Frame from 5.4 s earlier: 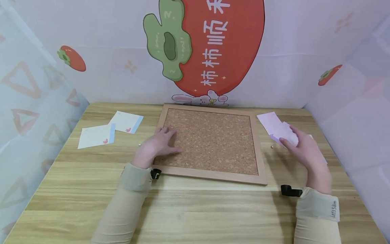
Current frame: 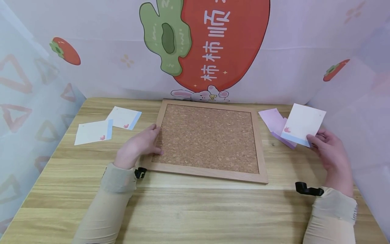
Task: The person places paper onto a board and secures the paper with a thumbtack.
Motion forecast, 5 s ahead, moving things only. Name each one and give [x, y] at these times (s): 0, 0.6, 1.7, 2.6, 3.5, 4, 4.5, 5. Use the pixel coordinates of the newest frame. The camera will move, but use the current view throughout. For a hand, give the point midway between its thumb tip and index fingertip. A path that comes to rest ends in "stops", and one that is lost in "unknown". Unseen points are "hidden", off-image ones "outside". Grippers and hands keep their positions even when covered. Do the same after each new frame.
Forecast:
white note paper with blue border: [303, 125] [283, 122] [248, 136] [244, 147] [247, 153] [245, 153] stops
right hand: [307, 134] [288, 131] [253, 143] [248, 154] [252, 158] [252, 158] [253, 157] [248, 150]

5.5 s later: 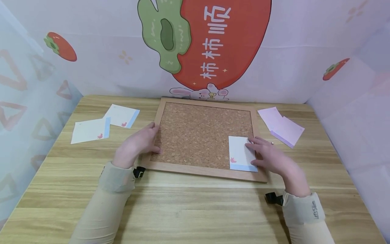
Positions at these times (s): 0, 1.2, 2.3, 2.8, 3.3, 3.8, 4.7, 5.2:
small metal thumbtack: hidden hidden [132, 156] [132, 156] [132, 156] [132, 156] [132, 157] [139, 152]
left hand: [157, 138] [157, 137] [138, 139] [131, 154] [128, 157] [129, 157] [128, 158] [133, 153]

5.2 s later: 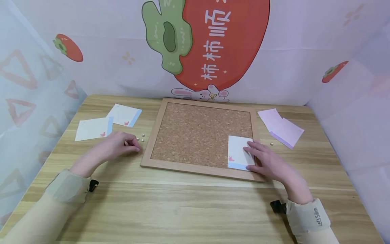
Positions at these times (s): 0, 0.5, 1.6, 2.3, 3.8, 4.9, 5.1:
small metal thumbtack: [141, 150] [153, 148] [182, 154] [199, 151] [225, 149] [234, 152] [235, 152]
left hand: [135, 151] [150, 148] [177, 155] [195, 151] [223, 150] [232, 151] [233, 151]

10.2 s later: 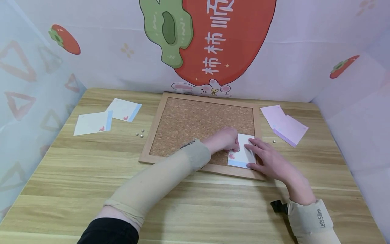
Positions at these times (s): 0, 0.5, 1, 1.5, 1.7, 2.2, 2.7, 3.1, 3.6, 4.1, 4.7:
left hand: [235, 150] [235, 151] [234, 150] [233, 150] [234, 151] [236, 150] [233, 142] [217, 128] [190, 123] [149, 112] [105, 109]

